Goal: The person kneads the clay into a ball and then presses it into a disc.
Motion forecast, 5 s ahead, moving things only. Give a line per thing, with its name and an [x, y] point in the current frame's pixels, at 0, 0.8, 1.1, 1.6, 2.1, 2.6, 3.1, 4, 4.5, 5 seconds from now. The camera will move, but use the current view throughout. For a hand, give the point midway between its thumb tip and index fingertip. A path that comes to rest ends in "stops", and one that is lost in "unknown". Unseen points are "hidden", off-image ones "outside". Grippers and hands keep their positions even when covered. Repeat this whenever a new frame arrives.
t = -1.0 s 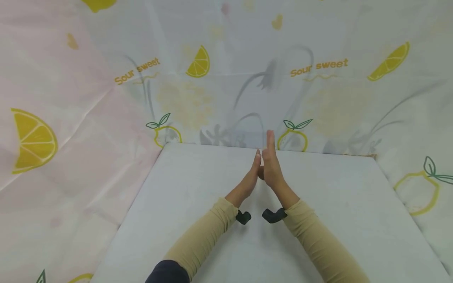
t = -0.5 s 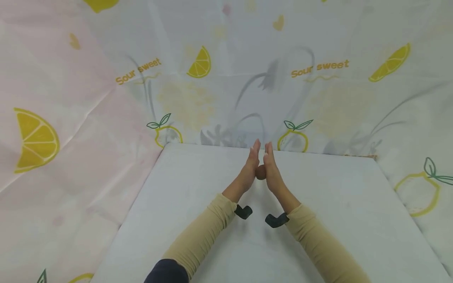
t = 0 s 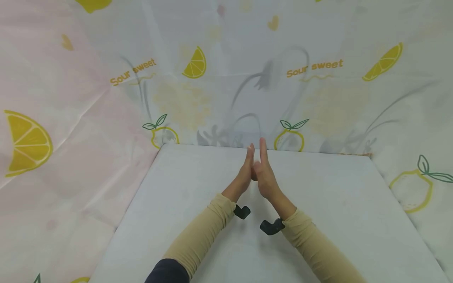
right hand: [256, 149] [258, 150] [251, 154] [261, 141] [253, 153] [256, 145] [259, 150] [255, 143] [254, 149] [260, 141]

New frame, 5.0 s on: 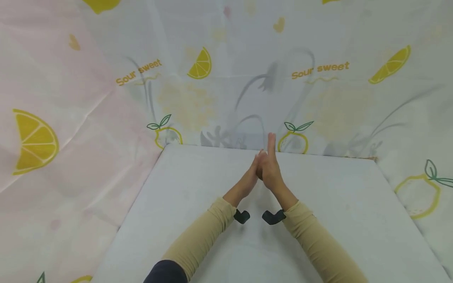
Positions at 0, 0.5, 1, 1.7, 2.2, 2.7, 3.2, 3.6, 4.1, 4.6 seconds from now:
left hand: [257, 152] [252, 144] [252, 146] [251, 144] [249, 144] [255, 147] [248, 143] [254, 147] [250, 142] [253, 146]
right hand: [264, 143] [264, 150] [260, 147] [262, 146] [260, 148] [265, 140] [253, 154] [261, 142] [257, 150] [254, 151]

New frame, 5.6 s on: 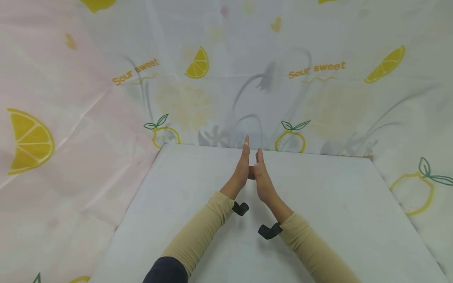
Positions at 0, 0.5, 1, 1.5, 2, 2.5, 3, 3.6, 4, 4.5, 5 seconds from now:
brown clay ball: [252, 172] [259, 171] [257, 168] [253, 174] [261, 174] [251, 174] [257, 176] [252, 177] [252, 179] [254, 177] [255, 183]
left hand: [243, 140] [253, 151] [246, 138] [250, 147] [254, 155] [247, 141] [253, 157] [246, 145] [251, 153] [248, 149] [251, 159]
right hand: [255, 155] [263, 141] [263, 151] [255, 150] [265, 145] [256, 159] [261, 145] [256, 159] [254, 156] [258, 157] [258, 161]

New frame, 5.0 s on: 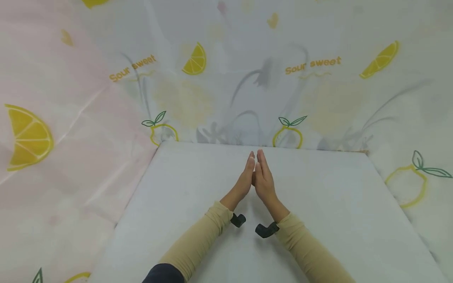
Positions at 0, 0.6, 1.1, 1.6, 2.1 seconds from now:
left hand: [249, 155] [236, 155] [251, 167] [263, 173] [266, 169]
right hand: [256, 157] [278, 173] [275, 174] [273, 173] [273, 167]

